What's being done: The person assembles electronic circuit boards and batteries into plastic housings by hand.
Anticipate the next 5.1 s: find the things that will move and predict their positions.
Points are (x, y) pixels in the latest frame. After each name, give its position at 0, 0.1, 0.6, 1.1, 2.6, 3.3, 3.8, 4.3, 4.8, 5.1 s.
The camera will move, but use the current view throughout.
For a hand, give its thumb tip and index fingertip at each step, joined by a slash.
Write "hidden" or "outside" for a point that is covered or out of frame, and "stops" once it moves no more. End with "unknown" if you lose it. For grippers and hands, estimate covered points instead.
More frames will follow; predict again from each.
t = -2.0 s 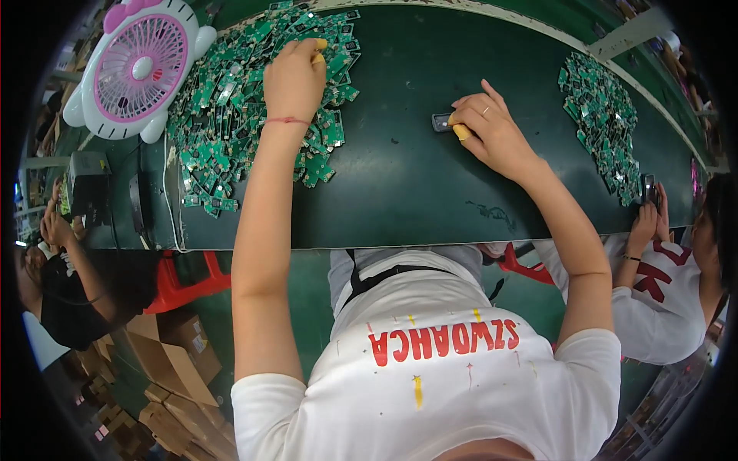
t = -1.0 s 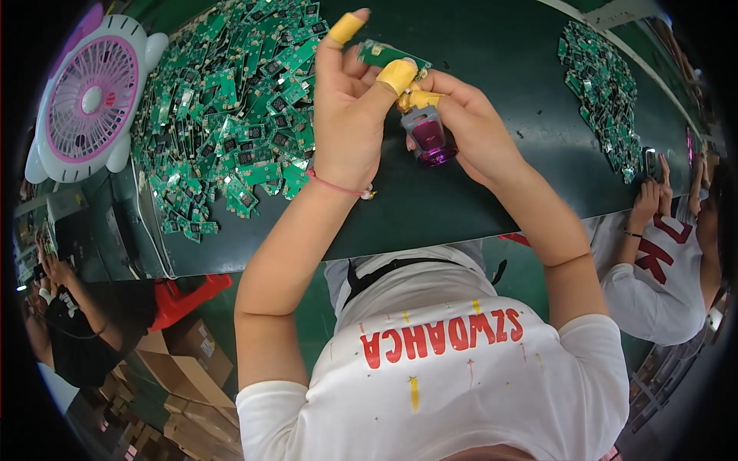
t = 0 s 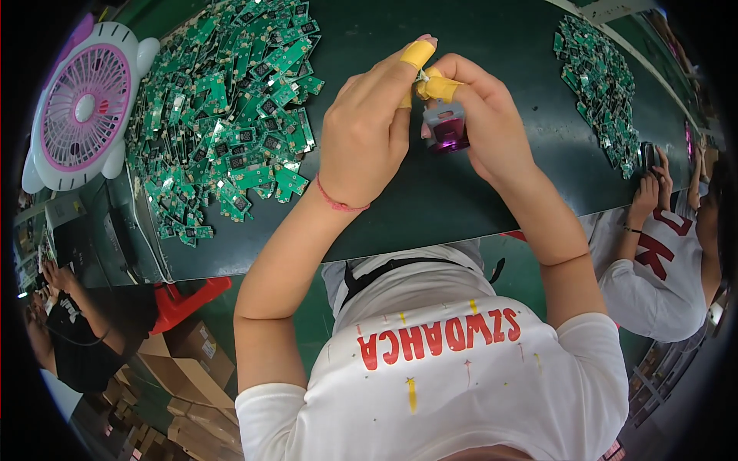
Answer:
gray and magenta plastic housing: (445, 127) (444, 127) (459, 129) (416, 161) (394, 78) outside outside outside hidden hidden
green circuit board: (420, 78) (416, 79) (428, 84) (395, 117) (404, 106) outside outside outside hidden hidden
gray and magenta plastic housing: hidden hidden hidden hidden hidden outside outside (426, 57) (426, 134) (447, 144)
left hand: (383, 92)/(421, 51) (383, 101)/(420, 57) (402, 103)/(430, 64) (407, 84)/(444, 89) (385, 68)/(386, 25) (402, 83)/(356, 39) (436, 114)/(415, 50) (400, 83)/(393, 50) (294, 29)/(303, 14) (297, 14)/outside
right hand: (433, 86)/(420, 87) (433, 84)/(420, 86) (443, 80)/(426, 84) (420, 113)/(427, 110) (421, 105)/(417, 66) outside outside (438, 67)/(428, 55) (442, 129)/(434, 120) (443, 116)/(438, 108)

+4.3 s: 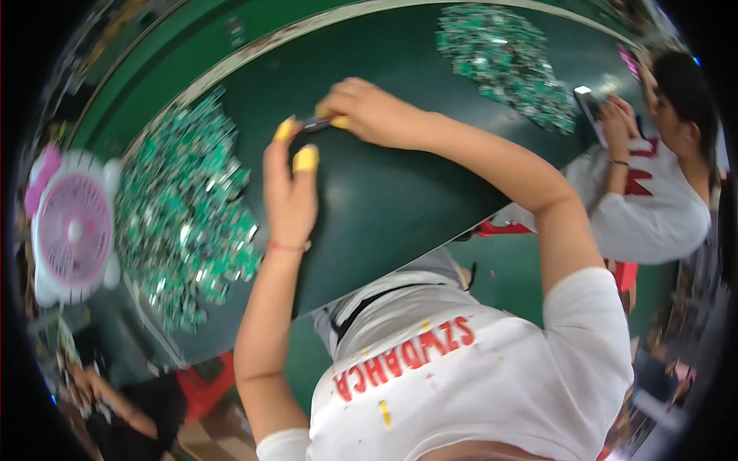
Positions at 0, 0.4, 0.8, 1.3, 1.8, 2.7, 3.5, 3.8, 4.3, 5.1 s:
gray and magenta plastic housing: (316, 123) (335, 190) (347, 194) (328, 194) (344, 169) (353, 205) (332, 186) (330, 197) (334, 190) (343, 196)
green circuit board: hidden hidden hidden (274, 137) (310, 130) hidden (290, 155) (299, 154) (293, 154) (309, 153)
left hand: (307, 151)/(294, 125) (220, 130)/(224, 114) (214, 120)/(217, 103) (270, 156)/(244, 120) (302, 158)/(301, 127) (257, 157)/(250, 131) (296, 167)/(277, 120) (306, 167)/(303, 129) (300, 170)/(300, 135) (306, 170)/(308, 134)
right hand: (341, 120)/(328, 114) (359, 175)/(349, 170) (348, 167)/(343, 161) (321, 168)/(310, 171) (327, 129)/(314, 140) (296, 188)/(293, 204) (328, 154)/(311, 160) (328, 164)/(317, 169) (325, 157)/(317, 169) (331, 161)/(317, 175)

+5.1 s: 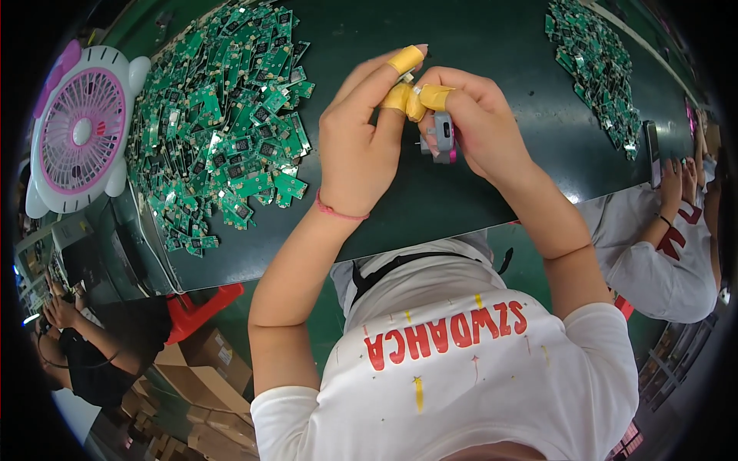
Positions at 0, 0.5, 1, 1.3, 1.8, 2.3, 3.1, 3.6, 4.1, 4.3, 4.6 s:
gray and magenta plastic housing: (443, 137) (446, 141) (452, 146) (442, 125) (414, 121) (404, 85) (398, 66) (392, 69) (381, 85) (373, 79) (372, 82)
green circuit board: (406, 78) (412, 82) (411, 87) (411, 91) (410, 96) (439, 70) (406, 97) (399, 108) (387, 106) (375, 95) (366, 83)
left hand: (393, 96)/(414, 56) (382, 103)/(419, 58) (388, 110)/(432, 63) (389, 96)/(431, 41) (393, 80)/(417, 65) (406, 83)/(383, 34) (379, 70)/(364, 25) (377, 64)/(362, 16) (351, 45)/(348, 11) (327, 37)/(340, 12) (325, 41)/(342, 25)
right hand: (429, 95)/(406, 106) (432, 83)/(415, 106) (435, 93)/(409, 104) (427, 81)/(411, 88) (426, 123)/(424, 112) (458, 68)/(439, 38) (412, 94)/(420, 66) (397, 98)/(392, 100) (383, 104)/(370, 117) (368, 83)/(354, 113) (366, 72)/(334, 110)

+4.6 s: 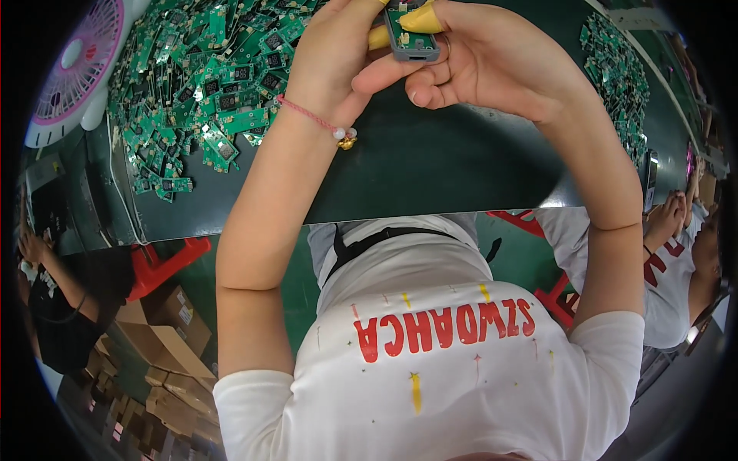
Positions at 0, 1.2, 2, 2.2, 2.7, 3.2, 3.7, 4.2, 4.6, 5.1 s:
green circuit board: (412, 28) (400, 28) outside hidden hidden hidden hidden hidden hidden hidden
gray and magenta plastic housing: hidden hidden hidden outside outside (399, 81) (462, 72) (472, 68) (495, 78) (435, 56)
green circuit board: hidden hidden hidden hidden hidden hidden outside outside (454, 9) (425, 29)
left hand: outside outside (338, 85)/(324, 4) (341, 72)/(338, 27) (299, 53)/(291, 27) outside (396, 3)/outside (405, 25)/outside (402, 20)/outside (406, 17)/(446, 14)
right hand: (416, 16)/(370, 46) outside/(375, 27) unknown

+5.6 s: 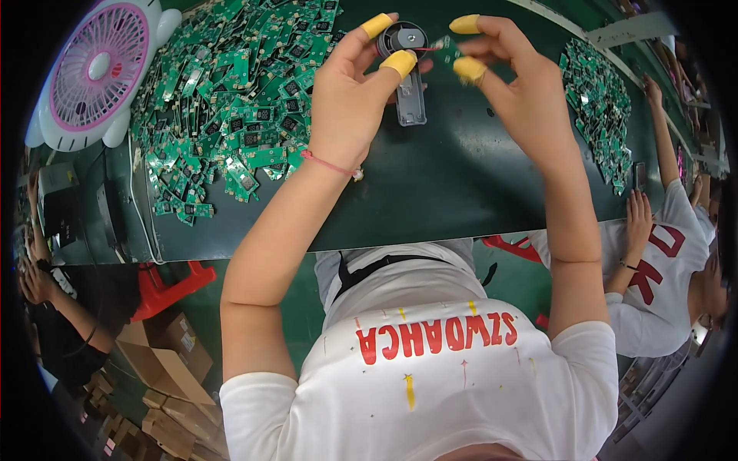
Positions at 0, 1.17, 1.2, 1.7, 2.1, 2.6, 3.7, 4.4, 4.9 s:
gray and magenta plastic housing: (407, 71) (402, 28) (407, 15) outside outside outside hidden hidden hidden
green circuit board: (450, 52) (403, 60) (407, 47) outside outside outside hidden hidden hidden
gray and magenta plastic housing: hidden outside outside outside outside (422, 102) (411, 122) (396, 124) (461, 134)
green circuit board: hidden hidden hidden hidden hidden hidden hidden (398, 108) (414, 69)
left hand: (409, 62)/(395, 22) (394, 69)/(354, 20) (386, 65)/(338, 22) (413, 92)/(400, 38) (411, 78)/(416, 56) outside (336, 10)/outside (390, 132)/(411, 81) (410, 82)/(422, 41)
right hand: (478, 61)/(463, 33) (408, 63)/(405, 58) (410, 54)/(404, 54) outside outside (446, 117)/(431, 97) (426, 126)/(415, 102) (420, 134)/(412, 123) (458, 101)/(450, 97)

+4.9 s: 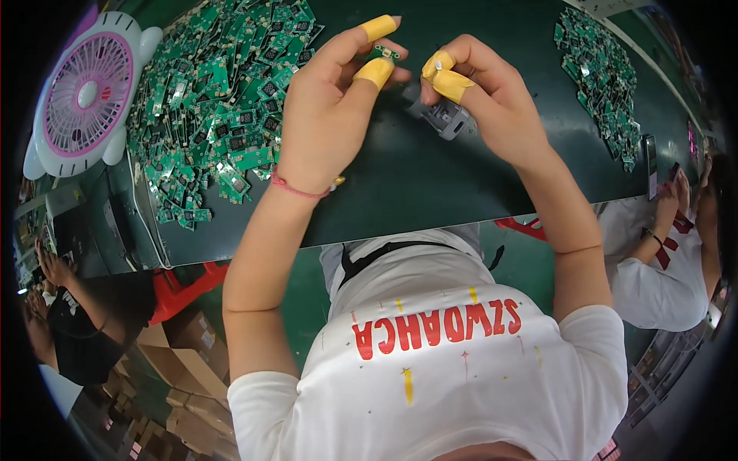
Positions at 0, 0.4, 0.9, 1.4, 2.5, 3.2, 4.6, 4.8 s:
gray and magenta plastic housing: (444, 116) (433, 118) (427, 114) (435, 128) (411, 101) (393, 56) outside outside
green circuit board: (384, 54) (383, 43) (397, 53) (408, 63) (399, 45) (409, 79) outside outside
left hand: (381, 69)/(389, 24) (386, 63)/(391, 18) (380, 71)/(399, 35) (370, 85)/(405, 41) (384, 60)/(414, 46) (379, 55)/(365, 7) (362, 54)/(304, 23) (385, 65)/(336, 21)
right hand: (434, 82)/(426, 79) (438, 78)/(420, 75) (419, 75)/(410, 72) (426, 75)/(408, 84) (433, 47)/(408, 36) (416, 72)/(407, 40) outside outside

